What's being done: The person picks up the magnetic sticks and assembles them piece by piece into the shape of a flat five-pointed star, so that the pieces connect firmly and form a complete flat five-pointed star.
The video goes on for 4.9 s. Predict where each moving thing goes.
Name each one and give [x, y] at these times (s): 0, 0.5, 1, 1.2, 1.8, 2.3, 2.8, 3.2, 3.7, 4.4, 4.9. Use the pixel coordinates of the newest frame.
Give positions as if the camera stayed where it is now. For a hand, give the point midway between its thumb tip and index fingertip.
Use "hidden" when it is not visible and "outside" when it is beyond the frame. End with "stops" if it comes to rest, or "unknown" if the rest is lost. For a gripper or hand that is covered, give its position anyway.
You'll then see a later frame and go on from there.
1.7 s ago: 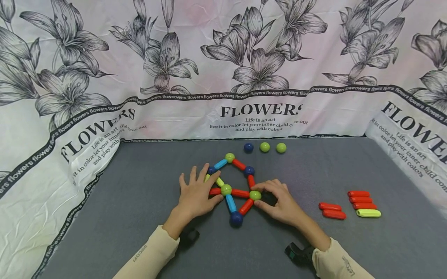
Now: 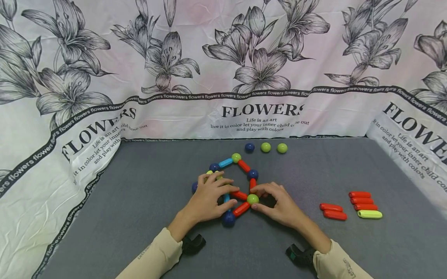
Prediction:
red magnetic stick: [332, 207] [332, 207] [332, 207] [332, 207] [332, 207] [332, 207] [329, 206] [316, 200] [273, 201] [262, 206] [260, 207]
right hand: [254, 198] [254, 201] [256, 198] [270, 198] [325, 202] [330, 208] [328, 206] [314, 200] [271, 201] [261, 206] [260, 207]

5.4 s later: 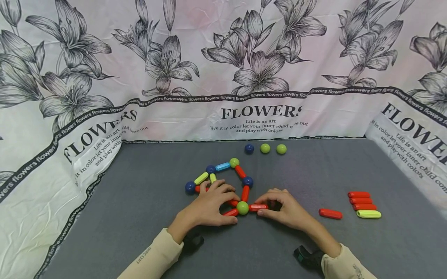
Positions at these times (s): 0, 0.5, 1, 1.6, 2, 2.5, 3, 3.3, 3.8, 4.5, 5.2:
red magnetic stick: [331, 214] [331, 214] [331, 214] [331, 213] [315, 206] [276, 199] [266, 195] [266, 195] [262, 193] [257, 192] [257, 192]
right hand: [260, 207] [261, 206] [299, 204] [327, 215] [311, 207] [274, 199] [263, 195] [263, 196] [262, 195] [258, 194] [258, 194]

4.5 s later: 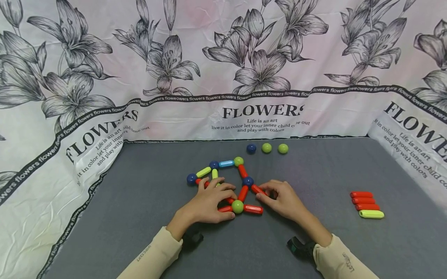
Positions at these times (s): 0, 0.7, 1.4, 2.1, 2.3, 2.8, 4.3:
red magnetic stick: [253, 209] [253, 209] [253, 209] [241, 213] [242, 212] stops
red magnetic stick: [258, 191] [258, 192] [258, 192] [251, 197] stops
right hand: [260, 194] [260, 194] [268, 184] [270, 184] [268, 184] [259, 201] [283, 166]

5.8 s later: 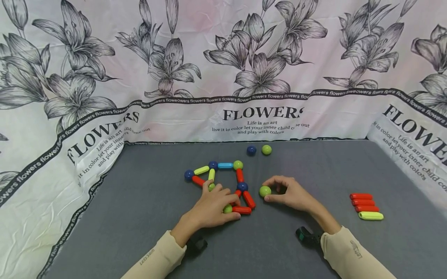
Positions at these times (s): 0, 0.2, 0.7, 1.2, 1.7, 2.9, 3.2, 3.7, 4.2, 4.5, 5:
red magnetic stick: [242, 210] [242, 210] [242, 210] [242, 210] [242, 210] [236, 217] [236, 217] [236, 219] [231, 222] stops
red magnetic stick: [249, 200] [249, 200] [249, 200] [249, 200] [249, 200] [250, 210] [250, 209] [249, 211] [245, 215] stops
green magnetic ball: [265, 191] [265, 200] [261, 212] [259, 212] [258, 212] [250, 227] [250, 226] [249, 228] [244, 232] stops
left hand: [243, 211] [243, 211] [243, 211] [243, 210] [244, 211] [239, 210] [238, 203] [244, 201] [240, 206] stops
right hand: [267, 192] [267, 200] [264, 212] [261, 213] [261, 213] [262, 200] [257, 201] [255, 203] [262, 195] [266, 193] [268, 192]

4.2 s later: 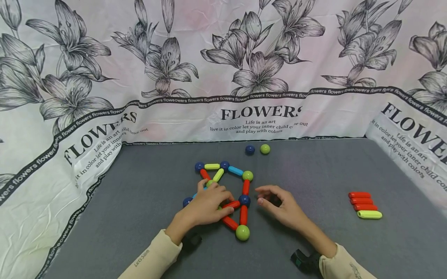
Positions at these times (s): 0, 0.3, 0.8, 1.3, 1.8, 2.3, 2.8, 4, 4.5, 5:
yellow-green magnetic stick: [369, 215] [369, 215] [369, 215] [369, 215] [370, 214] [356, 206] [301, 184] [294, 184] [267, 199] [257, 204]
red magnetic stick: [366, 208] [366, 208] [366, 208] [366, 208] [366, 207] [352, 199] [301, 179] [295, 177] stops
red magnetic stick: [362, 201] [362, 201] [362, 201] [362, 201] [362, 202] [350, 193] [298, 175] [294, 172] stops
red magnetic stick: [359, 195] [359, 195] [359, 195] [359, 195] [359, 195] [346, 187] [292, 169] [289, 167] stops
right hand: [261, 195] [264, 192] [266, 191] [310, 191] [364, 199] [350, 192] [298, 177] [294, 186] [267, 201] [258, 204]

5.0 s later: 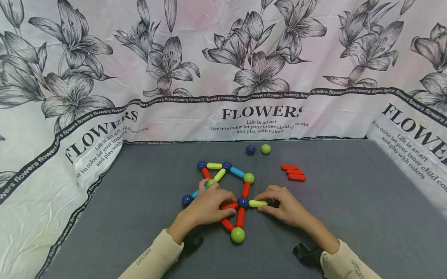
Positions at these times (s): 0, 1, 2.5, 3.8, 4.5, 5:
red magnetic stick: [227, 225] [227, 225] [224, 232] [222, 233] [221, 231] [218, 234]
red magnetic stick: [240, 218] [240, 218] [238, 225] [235, 227] [233, 224] [230, 229]
green magnetic ball: [237, 235] [237, 235] [235, 242] [232, 242] [230, 240] [226, 244]
yellow-green magnetic stick: [258, 204] [257, 205] [256, 208] [252, 208] [250, 204] [248, 208]
red magnetic stick: [297, 177] [297, 176] [264, 189] [257, 190] [251, 189] [251, 194]
left hand: [240, 207] [238, 210] [252, 206] [249, 206] [247, 205] [249, 210]
right hand: [259, 204] [297, 175] [263, 189] [257, 193] [256, 204] [255, 196]

